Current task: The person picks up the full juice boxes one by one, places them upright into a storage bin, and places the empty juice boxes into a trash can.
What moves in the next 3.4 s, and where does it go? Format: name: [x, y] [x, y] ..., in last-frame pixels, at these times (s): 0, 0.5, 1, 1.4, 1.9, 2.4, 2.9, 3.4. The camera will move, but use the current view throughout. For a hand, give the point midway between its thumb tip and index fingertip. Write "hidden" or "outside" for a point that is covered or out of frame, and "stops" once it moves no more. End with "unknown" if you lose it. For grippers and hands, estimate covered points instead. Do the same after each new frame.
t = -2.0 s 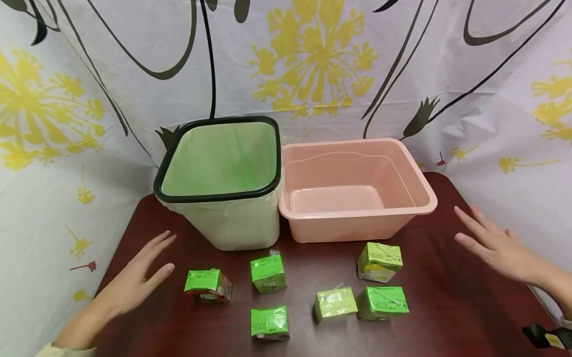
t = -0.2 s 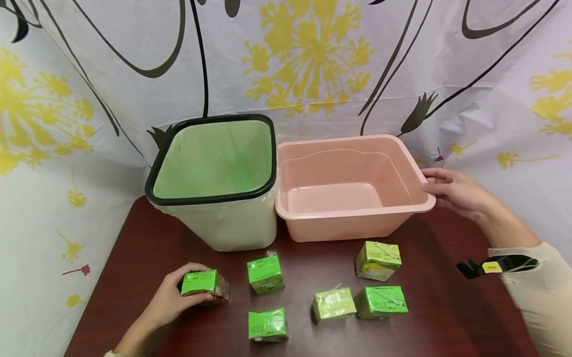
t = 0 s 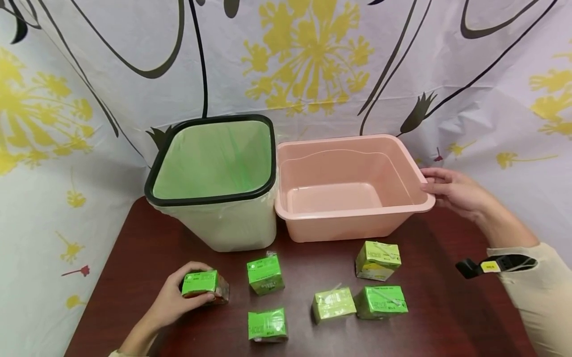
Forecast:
green and red juice box: [205, 287] [208, 284] [199, 278] [211, 273] [268, 253] [338, 217] [363, 170] [377, 134]
left hand: [217, 281] [222, 276] [213, 267] [229, 262] [292, 242] [360, 200] [386, 149] [400, 114]

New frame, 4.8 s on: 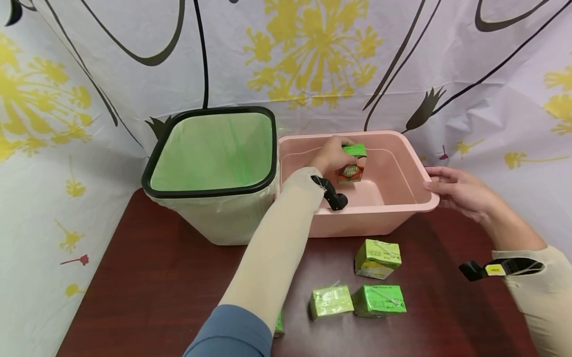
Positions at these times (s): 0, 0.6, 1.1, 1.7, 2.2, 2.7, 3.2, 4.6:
green and red juice box: [352, 163] [350, 175] [355, 177] [356, 178] [349, 180] stops
left hand: [364, 153] [360, 165] [362, 169] [361, 170] [373, 157] [403, 172] [378, 208] [266, 255]

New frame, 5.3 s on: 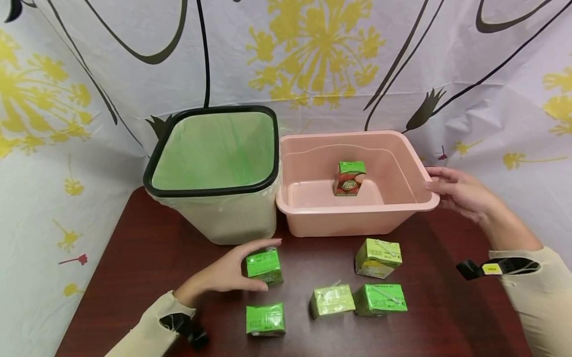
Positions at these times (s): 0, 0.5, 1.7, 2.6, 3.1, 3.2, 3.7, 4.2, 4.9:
green grape juice box: [265, 269] [266, 269] [266, 271] [276, 264] [299, 256] [308, 252] [344, 223] [364, 197] [354, 167]
left hand: [278, 263] [283, 265] [285, 265] [297, 252] [322, 243] [330, 237] [367, 207] [383, 179] [373, 150]

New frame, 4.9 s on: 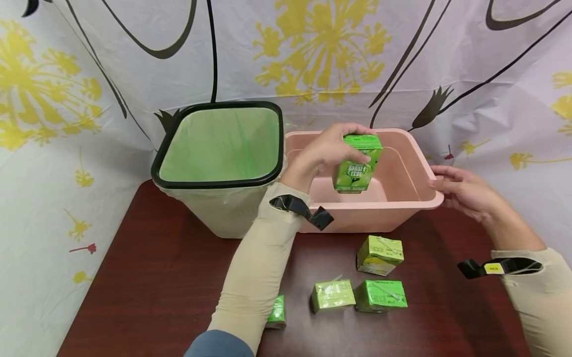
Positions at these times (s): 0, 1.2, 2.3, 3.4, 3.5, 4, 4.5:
green grape juice box: [357, 164] [331, 160] [331, 169] [334, 172] [322, 174] stops
left hand: [378, 148] [344, 147] [332, 166] [335, 168] [336, 169] [360, 162] [383, 190]

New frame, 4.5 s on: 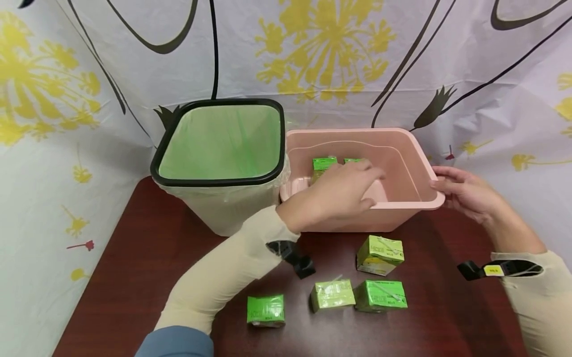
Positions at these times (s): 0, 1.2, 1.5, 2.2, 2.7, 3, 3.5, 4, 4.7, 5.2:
green and red juice box: [266, 311] [266, 311] [266, 311] [266, 311] [267, 308] [268, 306] [268, 295] [272, 279] [293, 252] [312, 238]
left hand: [385, 190] [289, 293] [278, 298] [283, 319] [290, 313] [292, 310] [291, 296] [293, 277] [316, 244] [341, 229]

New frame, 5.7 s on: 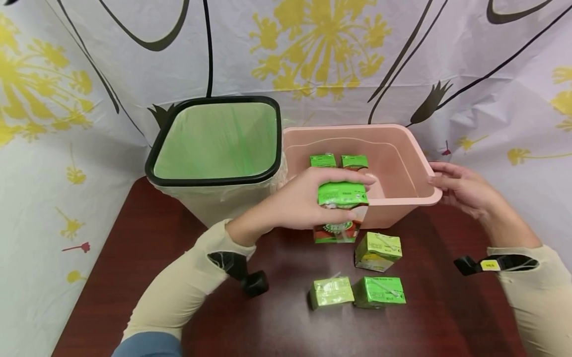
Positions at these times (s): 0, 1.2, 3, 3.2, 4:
green and red juice box: [341, 212] [378, 171] [349, 173] [354, 174] [347, 184]
left hand: [371, 200] [407, 149] [367, 166] [370, 166] [357, 181]

